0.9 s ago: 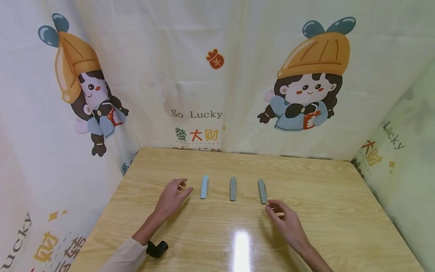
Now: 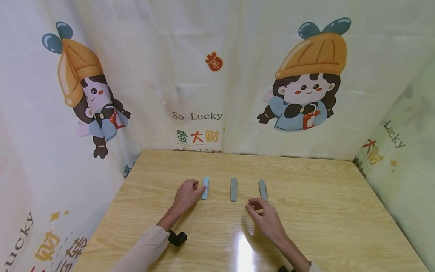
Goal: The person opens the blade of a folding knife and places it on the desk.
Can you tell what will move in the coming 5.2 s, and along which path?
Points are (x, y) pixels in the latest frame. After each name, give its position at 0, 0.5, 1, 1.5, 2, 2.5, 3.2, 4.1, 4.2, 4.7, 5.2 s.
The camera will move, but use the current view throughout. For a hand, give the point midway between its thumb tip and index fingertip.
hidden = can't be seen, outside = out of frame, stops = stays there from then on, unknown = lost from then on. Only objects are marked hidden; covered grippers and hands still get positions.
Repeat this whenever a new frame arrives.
light blue folding knife: (205, 188) (206, 187) (205, 184) (206, 182) (207, 186) (211, 189) (218, 198) (226, 206) (227, 206) (233, 211) (233, 213)
left hand: (200, 191) (204, 187) (205, 187) (205, 183) (207, 184) (210, 188) (217, 197) (226, 204) (227, 205) (233, 210) (234, 211)
right hand: (248, 205) (242, 209) (242, 212) (241, 213) (241, 214) (240, 212) (240, 209) (238, 209) stops

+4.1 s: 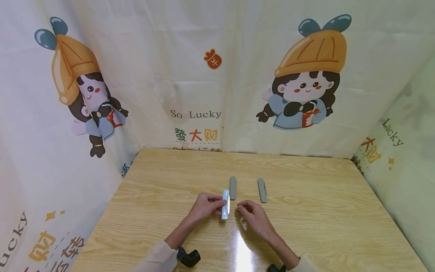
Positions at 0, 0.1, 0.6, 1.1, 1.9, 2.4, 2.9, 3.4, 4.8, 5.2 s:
light blue folding knife: (226, 205) (226, 206) (233, 210) (233, 212) (233, 212) (233, 212) (233, 212) (234, 212) stops
left hand: (225, 203) (226, 204) (233, 209) (233, 210) (233, 210) (233, 210) (233, 211) (233, 211) (236, 206) (236, 207)

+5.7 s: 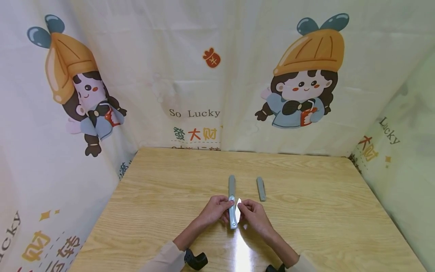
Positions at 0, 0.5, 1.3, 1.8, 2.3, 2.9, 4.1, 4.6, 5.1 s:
left hand: (234, 206) (234, 206) (231, 203) (229, 203) (228, 198) (235, 218) (233, 220) stops
right hand: (238, 208) (239, 208) (240, 206) (242, 206) (245, 205) (245, 206) (247, 206) stops

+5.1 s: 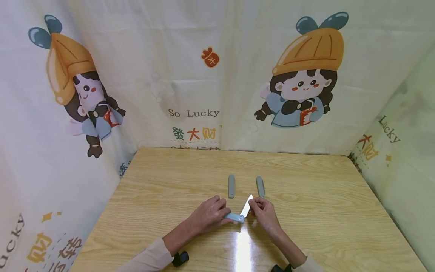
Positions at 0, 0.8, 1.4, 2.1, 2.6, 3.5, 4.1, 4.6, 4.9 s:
light blue folding knife: (235, 217) (235, 215) (236, 223) (234, 218) (233, 213) (211, 191) (206, 187) stops
left hand: (230, 221) (231, 220) (231, 223) (230, 219) (227, 214) (211, 192) (206, 189) (204, 188) (208, 179)

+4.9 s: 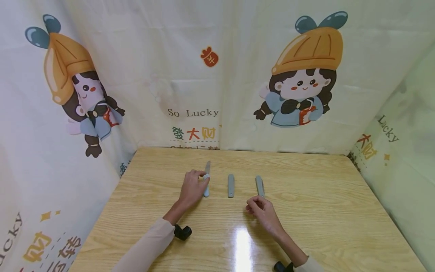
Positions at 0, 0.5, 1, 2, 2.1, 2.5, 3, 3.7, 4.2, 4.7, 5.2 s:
gray folding knife: (231, 186) (231, 186) (231, 186) (231, 187) (231, 187) (232, 189) (236, 195) (239, 205) (241, 208) stops
left hand: (207, 178) (232, 183) (233, 186) (233, 188) (233, 188) (233, 190) (237, 197) (240, 207) (243, 211) (237, 197) (239, 203)

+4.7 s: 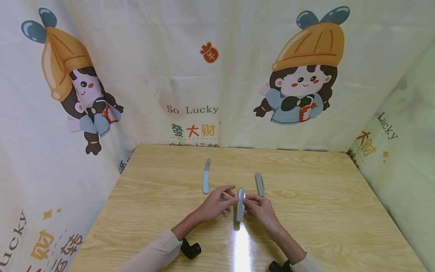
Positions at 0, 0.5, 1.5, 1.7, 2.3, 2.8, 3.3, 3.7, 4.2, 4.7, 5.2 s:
gray folding knife: (241, 205) (239, 206) (238, 207) (236, 207) (234, 207) stops
left hand: (237, 195) (239, 200) (237, 200) (236, 200) (232, 201) (230, 200) (232, 201) (233, 200) (232, 201) (229, 201) (228, 202)

